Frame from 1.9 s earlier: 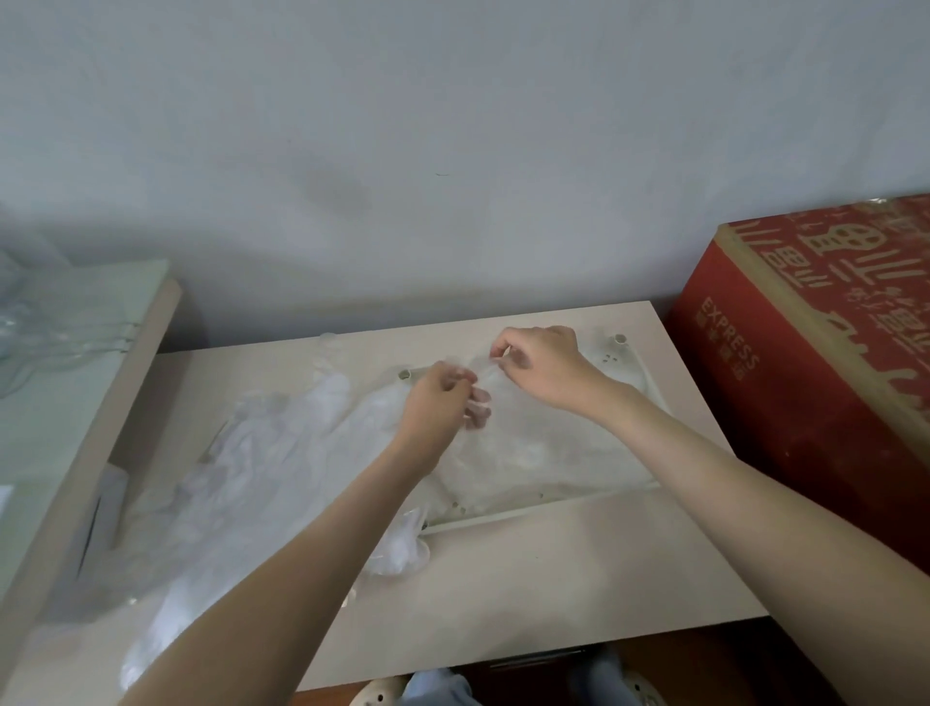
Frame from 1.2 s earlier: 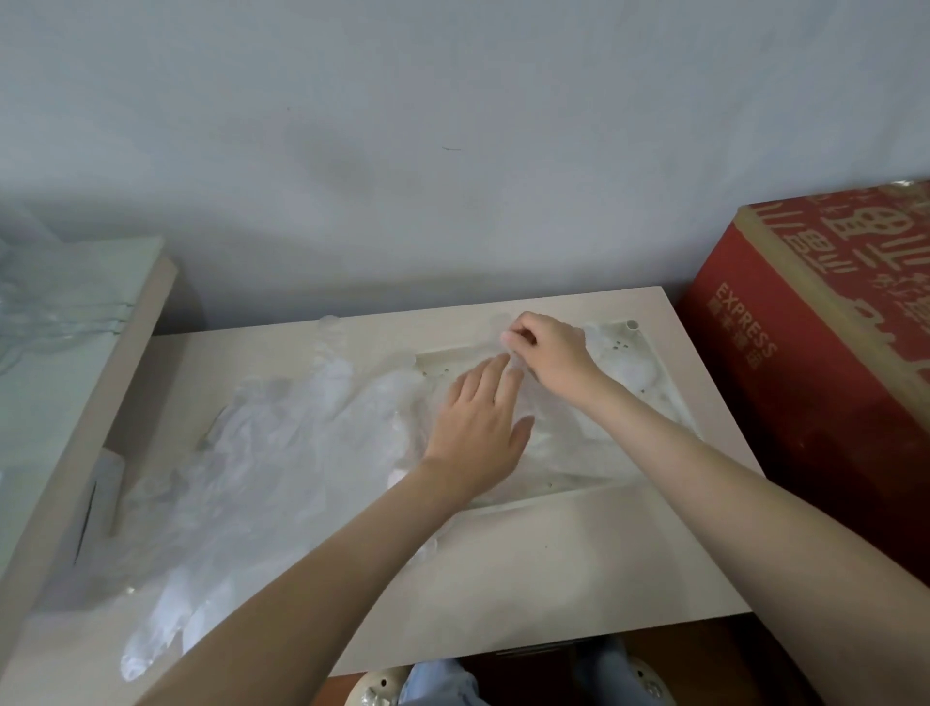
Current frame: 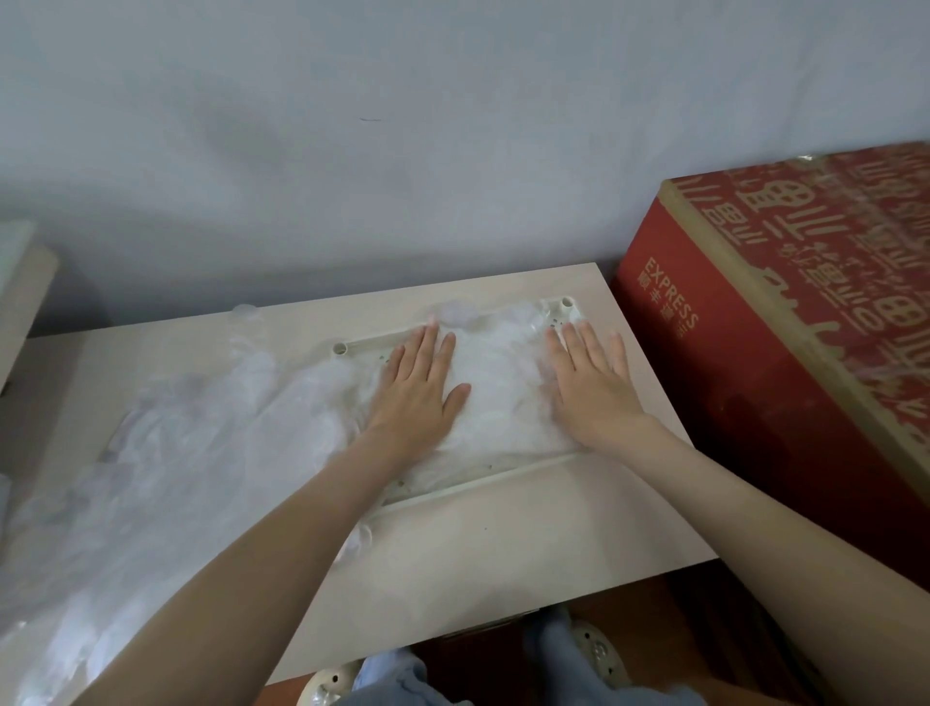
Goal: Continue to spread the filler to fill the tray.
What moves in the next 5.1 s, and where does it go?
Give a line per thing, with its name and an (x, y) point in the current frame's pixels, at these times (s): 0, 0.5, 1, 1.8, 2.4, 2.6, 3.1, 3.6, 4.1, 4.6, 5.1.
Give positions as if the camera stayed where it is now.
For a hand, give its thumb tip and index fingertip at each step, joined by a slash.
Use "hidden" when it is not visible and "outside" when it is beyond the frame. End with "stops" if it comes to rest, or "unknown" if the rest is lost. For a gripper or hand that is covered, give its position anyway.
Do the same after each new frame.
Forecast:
clear plastic glove: hidden hidden hidden hidden (257, 497) (226, 500) (209, 517) (230, 367) (433, 400) (468, 414) (466, 417)
left hand: (466, 385)/(448, 330) (479, 384)/(456, 326) (430, 378)/(426, 334) (502, 408)/(493, 368) (319, 435)/(256, 383) (229, 437)/(236, 453) (196, 423)/(202, 450) (237, 275)/(299, 347) (382, 336)/(337, 308) (401, 373)/(418, 377) (431, 351)/(450, 355)
right hand: (549, 374)/(556, 322) (481, 412)/(470, 365) (520, 402)/(512, 349) (610, 372)/(606, 359) (410, 434)/(388, 390) (344, 442)/(333, 399) (317, 425)/(325, 391) (232, 280)/(190, 333) (451, 367)/(432, 347) (516, 330)/(509, 372) (485, 369)/(498, 356)

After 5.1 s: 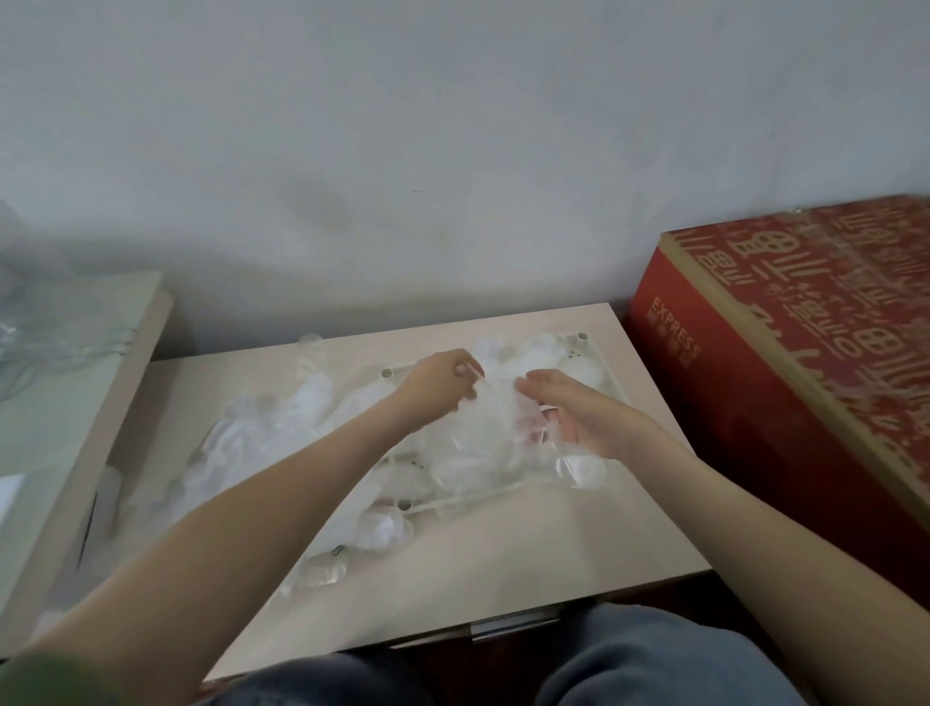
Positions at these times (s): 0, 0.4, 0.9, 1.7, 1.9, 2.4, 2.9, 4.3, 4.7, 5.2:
clear plastic glove: (494, 429) (483, 413) (496, 411) (503, 413) (505, 414) (508, 409) (522, 406) (496, 417) stops
clear plastic glove: hidden hidden hidden hidden hidden hidden hidden (307, 482) (280, 514) (241, 529)
left hand: (465, 373)/(481, 377) (455, 356)/(460, 376) (468, 351)/(464, 365) (485, 359)/(491, 379) (472, 363)/(472, 384) (464, 362)/(455, 375) (511, 410)/(486, 395) (420, 397)/(381, 362) (299, 491)/(281, 481) (272, 435)/(239, 454)
right hand: (510, 388)/(521, 380) (501, 420)/(513, 356) (519, 382)/(526, 360) (526, 361)/(524, 374) (538, 361)/(531, 373) (539, 351)/(539, 366) (534, 351)/(547, 372) (503, 389)/(499, 343) (400, 420)/(391, 386) (354, 431)/(357, 411)

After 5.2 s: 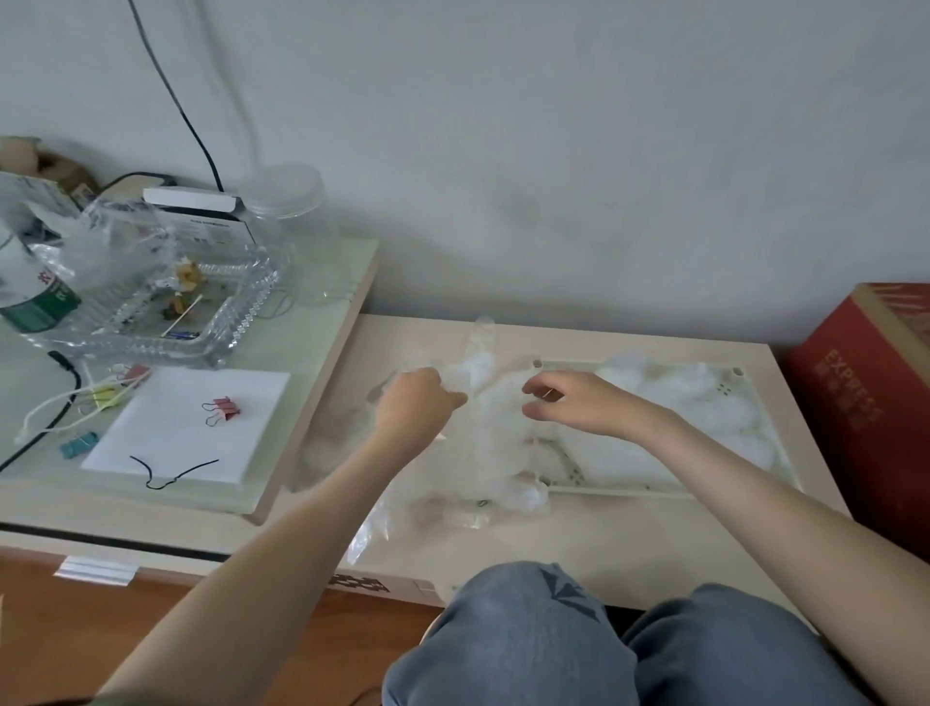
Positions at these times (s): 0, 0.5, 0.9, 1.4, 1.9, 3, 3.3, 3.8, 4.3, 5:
clear plastic glove: (429, 459) (492, 385) (543, 378) (542, 409) (621, 390) (691, 388) (682, 407) (693, 419) (696, 411) (674, 418)
left hand: (451, 391)/(430, 399) (511, 326)/(518, 337) (543, 324)/(544, 326) (559, 349)/(541, 343) (538, 304)/(529, 305) (631, 342)/(632, 358) (602, 376)/(608, 386) (662, 433)/(659, 390) (661, 454)/(654, 397) (657, 459)/(644, 391)
right hand: (524, 404)/(521, 388) (544, 335)/(517, 376) (583, 335)/(552, 349) (584, 365)/(588, 361) (662, 322)/(670, 318) (705, 362)/(723, 374) (704, 382)/(729, 379) (681, 389)/(702, 382) (705, 375)/(713, 375) (673, 416)/(687, 383)

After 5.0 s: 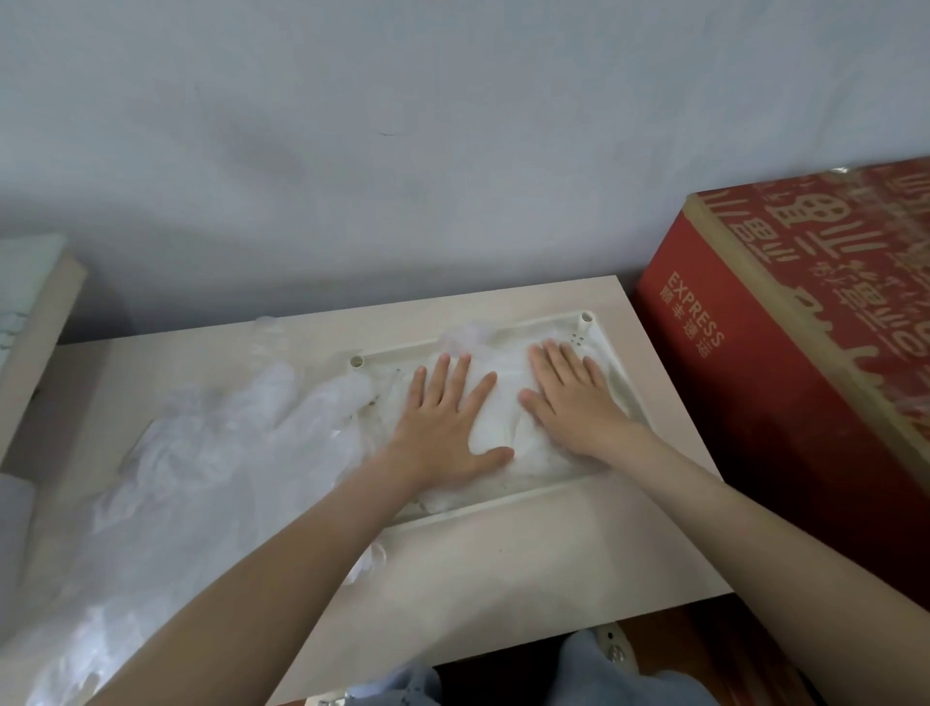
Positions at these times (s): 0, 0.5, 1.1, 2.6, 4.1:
clear plastic glove: (511, 408) (504, 412) (489, 442) (489, 442) hidden
clear plastic glove: hidden hidden hidden (383, 370) (502, 419)
left hand: (512, 446)/(489, 366) (499, 389)/(489, 339) (384, 408)/(366, 369) (340, 367)/(389, 380) (460, 377)/(460, 389)
right hand: (525, 388)/(537, 343) (519, 406)/(510, 375) (503, 394)/(496, 364) (431, 308)/(351, 331) (518, 392)/(509, 395)

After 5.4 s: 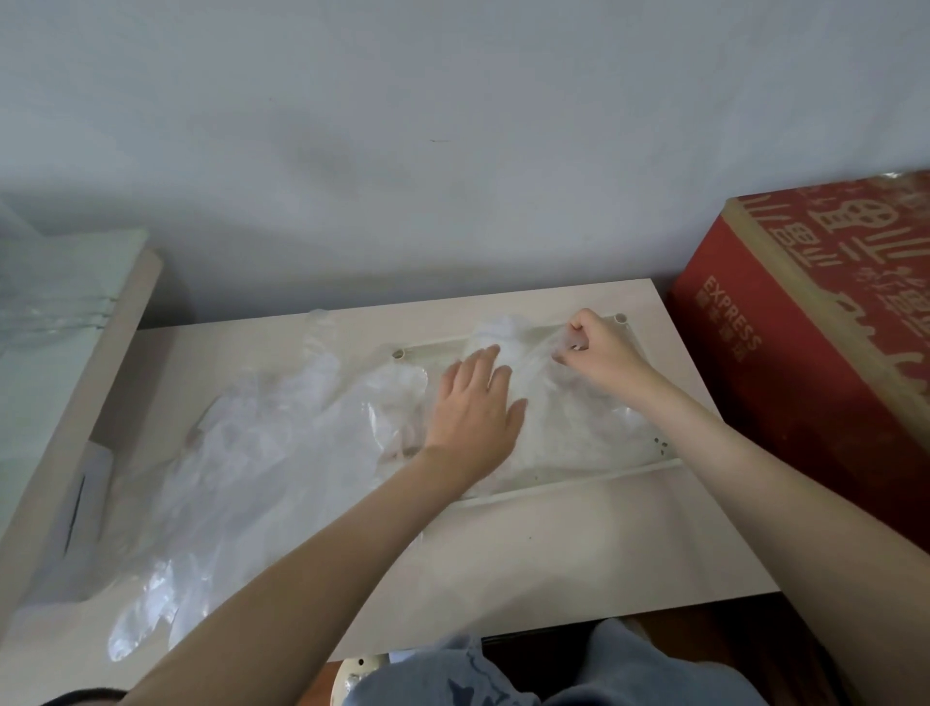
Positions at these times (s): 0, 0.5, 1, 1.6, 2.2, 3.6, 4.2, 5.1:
clear plastic glove: (545, 405) (549, 401) (565, 400) (570, 395) (549, 404) (513, 430) stops
clear plastic glove: hidden hidden hidden hidden hidden (294, 482) (294, 482) (327, 468)
left hand: (519, 397)/(502, 375) (532, 418)/(517, 359) (532, 424)/(518, 362) (531, 421)/(518, 360) (534, 426)/(518, 360) (300, 355)/(310, 339) (279, 494)/(261, 475) (306, 376)/(296, 390)
right hand: (556, 350)/(566, 338) (568, 407)/(572, 367) (612, 369)/(594, 347) (637, 374)/(622, 353) (561, 419)/(562, 375) (513, 382)/(500, 342) (409, 409)/(393, 367) (316, 431)/(328, 372)

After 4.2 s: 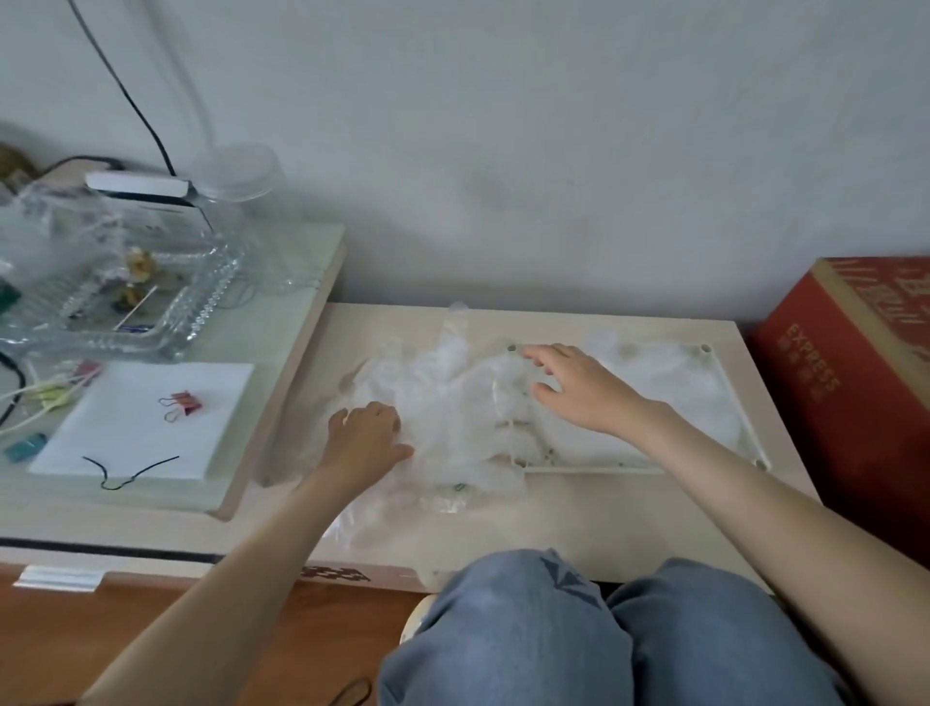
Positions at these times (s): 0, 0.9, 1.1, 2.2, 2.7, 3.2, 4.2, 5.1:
clear plastic glove: (392, 451) (438, 431) (454, 419) (551, 385) (621, 390) (609, 377) (593, 391) (610, 400)
left hand: (411, 437)/(396, 422) (471, 340)/(460, 349) (460, 318)/(464, 343) (516, 330)/(523, 287) (640, 325)/(641, 324) (582, 320)/(600, 334) (529, 357)/(541, 366) (568, 335)/(586, 339)
right hand: (535, 381)/(522, 350) (476, 379)/(481, 342) (491, 362)/(496, 369) (605, 332)/(603, 329) (663, 335)/(665, 331) (704, 322)/(700, 337) (668, 354)/(680, 358) (669, 371)/(665, 370)

